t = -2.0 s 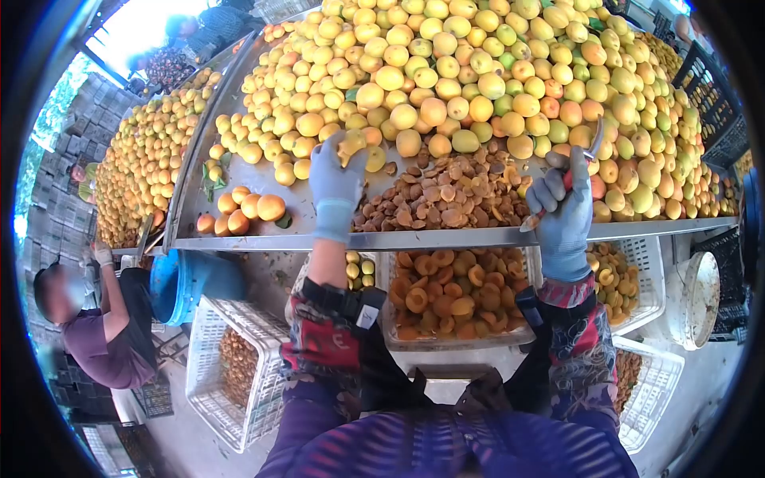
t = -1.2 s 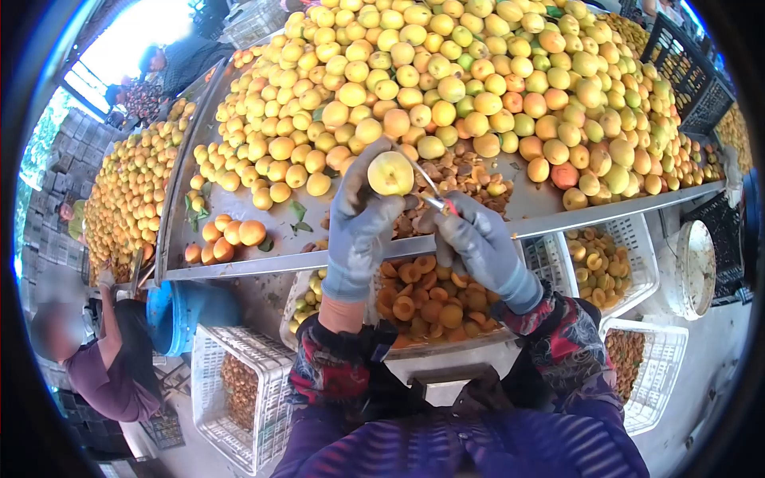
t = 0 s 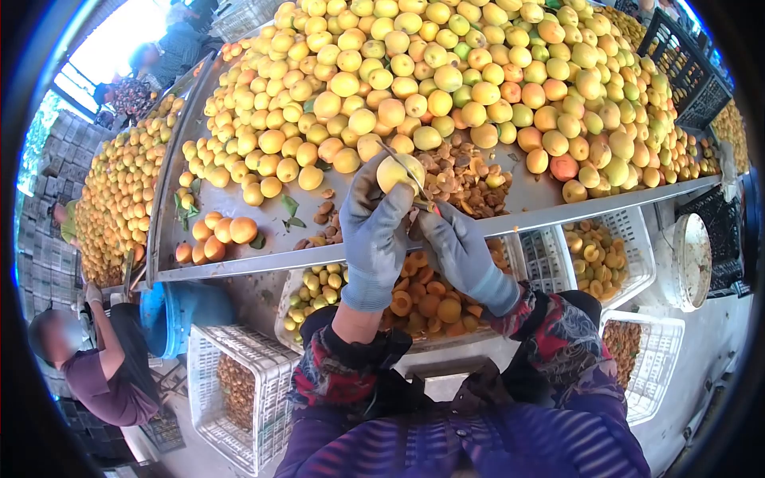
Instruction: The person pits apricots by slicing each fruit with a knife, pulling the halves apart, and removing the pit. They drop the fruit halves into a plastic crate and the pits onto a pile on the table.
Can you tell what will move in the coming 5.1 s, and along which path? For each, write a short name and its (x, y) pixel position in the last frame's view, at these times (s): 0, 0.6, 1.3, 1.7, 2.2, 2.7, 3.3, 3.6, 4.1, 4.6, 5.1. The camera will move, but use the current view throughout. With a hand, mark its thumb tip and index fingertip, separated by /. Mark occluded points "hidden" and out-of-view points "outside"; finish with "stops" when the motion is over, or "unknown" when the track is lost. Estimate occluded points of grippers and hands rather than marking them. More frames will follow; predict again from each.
red-handled curved knife: (426, 202) (424, 209) (418, 213) (415, 218) (423, 211) (422, 214) (447, 171) (429, 179) (451, 203) (445, 238) (437, 274)
yellow apricot: (400, 174) (399, 175) (379, 172) (375, 177) (384, 172) (390, 176) (425, 192) (416, 195) (439, 208) (433, 222) (432, 249)
left hand: (403, 190)/(390, 153) (384, 182)/(398, 161) (355, 168)/(377, 161) (338, 170)/(380, 166) (373, 173)/(389, 159) (376, 172)/(390, 156) (415, 198)/(416, 164) (421, 218)/(413, 198) (425, 215)/(437, 192) (417, 218)/(437, 197) (416, 237)/(436, 232)
right hand: (430, 216)/(416, 223) (418, 227)/(413, 226) (413, 231)/(420, 225) (411, 234)/(421, 227) (416, 230)/(426, 223) (422, 229)/(421, 246) (422, 219)/(432, 169) (411, 222)/(423, 188) (427, 230)/(435, 195) (407, 254)/(437, 217) (425, 269)/(434, 231)

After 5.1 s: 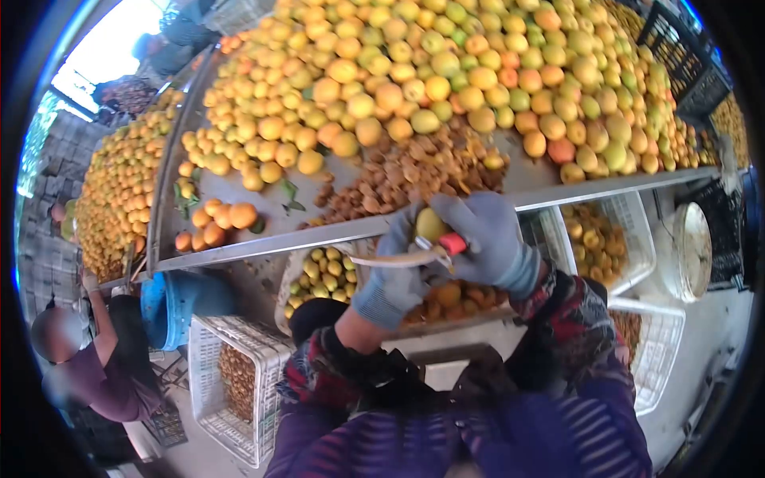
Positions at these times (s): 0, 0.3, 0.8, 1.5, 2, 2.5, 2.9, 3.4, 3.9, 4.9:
red-handled curved knife: (435, 249) (491, 163) (507, 139) (545, 154) (528, 117) (513, 130) (516, 133) (450, 138) (523, 109) (522, 128)
yellow apricot: (430, 223) (454, 202) (438, 195) (461, 212) (461, 214) (454, 206) (451, 194) (450, 193) (449, 191) hidden
left hand: (414, 212)/(434, 208) (441, 212)/(452, 190) (438, 203)/(429, 170) (482, 232)/(474, 189) (480, 230)/(467, 179) (468, 227)/(452, 169) (463, 209)/(451, 167) (460, 192)/(455, 165) (459, 211)/(459, 167) (425, 188)/(413, 159)
right hand: (423, 244)/(431, 206) (471, 178)/(449, 199) (487, 154)/(467, 159) (523, 160)/(495, 151) (530, 118)/(489, 138) (519, 122)/(487, 140) (527, 119)/(491, 134) (538, 113)/(494, 118) (520, 111)/(480, 126) (526, 114)/(495, 126)

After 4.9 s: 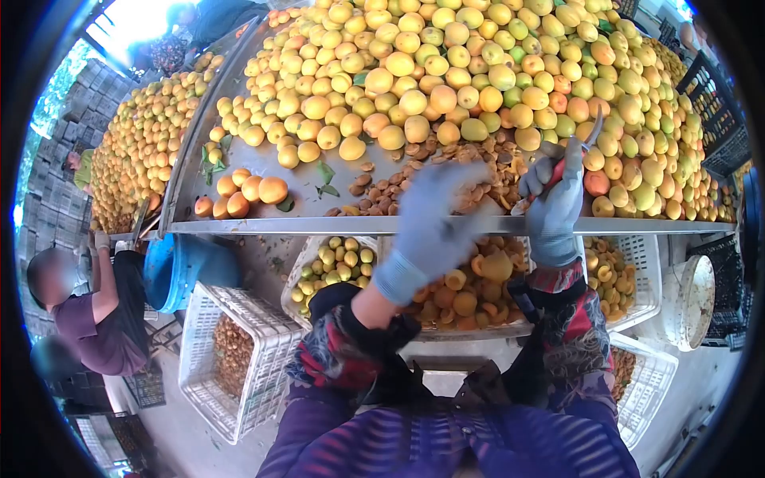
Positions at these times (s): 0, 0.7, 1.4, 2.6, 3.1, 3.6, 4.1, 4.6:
red-handled curved knife: (574, 157) (509, 152) (491, 176) (482, 182) (474, 188) stops
yellow apricot: (351, 148) (381, 125) (462, 162) (449, 146) (453, 156) (448, 151) (444, 153) (451, 157)
left hand: (480, 197)/(473, 166) (384, 134)/(377, 108) (474, 184)/(467, 141) (449, 158)/(448, 118) (462, 173)/(454, 126) (444, 162)/(452, 126) (450, 168)/(458, 134) (453, 172)/(451, 144)
right hand: (579, 145)/(548, 149) (517, 166)/(487, 178) (492, 190)/(481, 198) (485, 193)/(485, 205) (469, 199)/(473, 195) (474, 201)/(472, 207) stops

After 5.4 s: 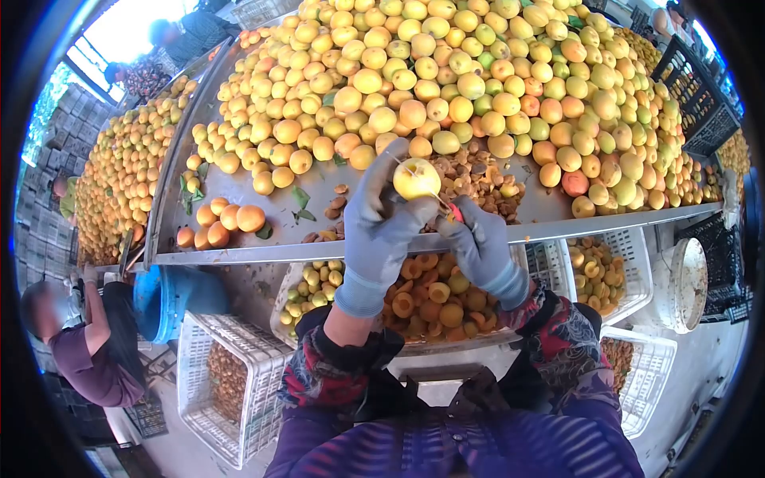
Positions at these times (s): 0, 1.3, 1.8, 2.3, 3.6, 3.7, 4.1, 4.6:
red-handled curved knife: (449, 208) (488, 160) (475, 182) (510, 163) (486, 170) (486, 172) (497, 167) (491, 172)
yellow apricot: (416, 180) (407, 172) (457, 198) (480, 209) (462, 211) (463, 218) (473, 214) (470, 199)
left hand: (424, 194)/(410, 156) (407, 177)/(397, 140) (442, 202)/(445, 178) (458, 228)/(456, 185) (458, 207)/(461, 189) (452, 205)/(458, 192) (465, 213)/(464, 190) (469, 233)/(458, 199)
right hand: (441, 224)/(449, 225) (477, 192)/(458, 184) (452, 209)/(453, 194) (515, 176)/(486, 203) (482, 193)/(466, 198) (476, 197)/(464, 204) (491, 190)/(477, 200) (469, 203)/(473, 199)

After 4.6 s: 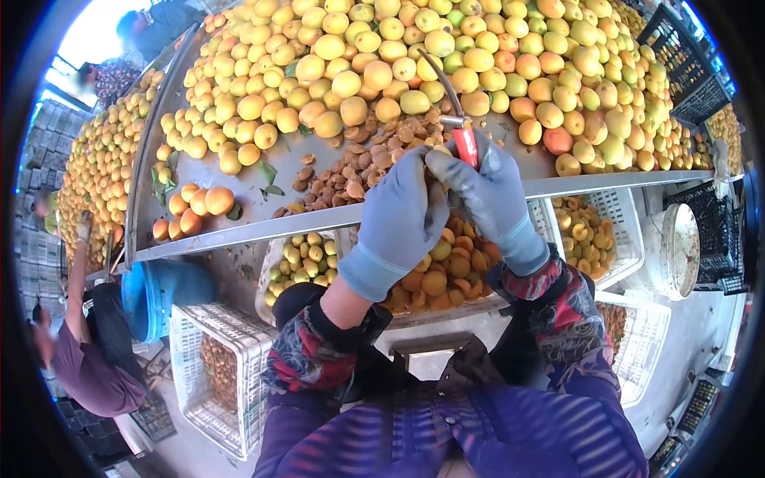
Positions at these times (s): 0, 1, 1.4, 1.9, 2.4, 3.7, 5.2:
red-handled curved knife: (459, 124) (450, 164) (459, 138) (444, 155) (423, 153) (401, 128) (393, 135)
yellow-orange apricot: (327, 124) (322, 124) (332, 124) (374, 136) (388, 147) (358, 96) (352, 107)
left hand: (440, 194)/(426, 156) (337, 139)/(328, 118) (334, 139)/(324, 110) (370, 148)/(373, 107) (393, 158)/(397, 123) (344, 97)/(368, 78) (370, 117)/(358, 83)
right hand: (435, 159)/(442, 155) (463, 188)/(452, 190) (459, 157)/(444, 162) (448, 170)/(440, 189) (426, 171)/(424, 184) (407, 136)/(390, 139) (393, 145)/(394, 154)

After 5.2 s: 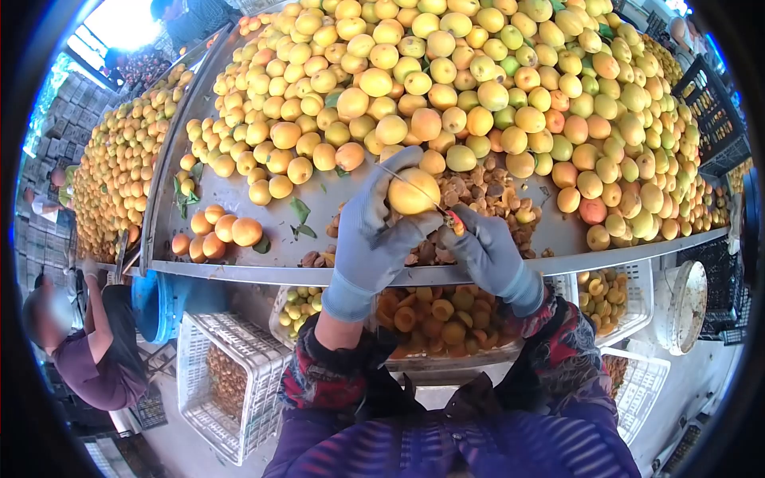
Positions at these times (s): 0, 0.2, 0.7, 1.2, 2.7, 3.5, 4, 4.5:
red-handled curved knife: (447, 215) (452, 211) (449, 212) (441, 216) (537, 197) (636, 235) (610, 213) (622, 214)
yellow-orange apricot: (414, 191) (418, 180) (415, 184) (410, 189) (482, 245) (505, 277) (497, 276) (501, 266)
left hand: (433, 208)/(419, 157) (416, 199)/(418, 155) (425, 204)/(409, 152) (421, 201)/(406, 155) (432, 226)/(470, 216) (516, 297)/(524, 246) (510, 301)/(513, 247) (510, 294)/(510, 236)
right hand: (447, 231)/(445, 233) (446, 227)/(443, 233) (447, 228)/(449, 234) (438, 234)/(450, 231) (541, 224)/(500, 241) (607, 239)/(575, 244) (605, 226)/(554, 226) (610, 222)/(567, 224)

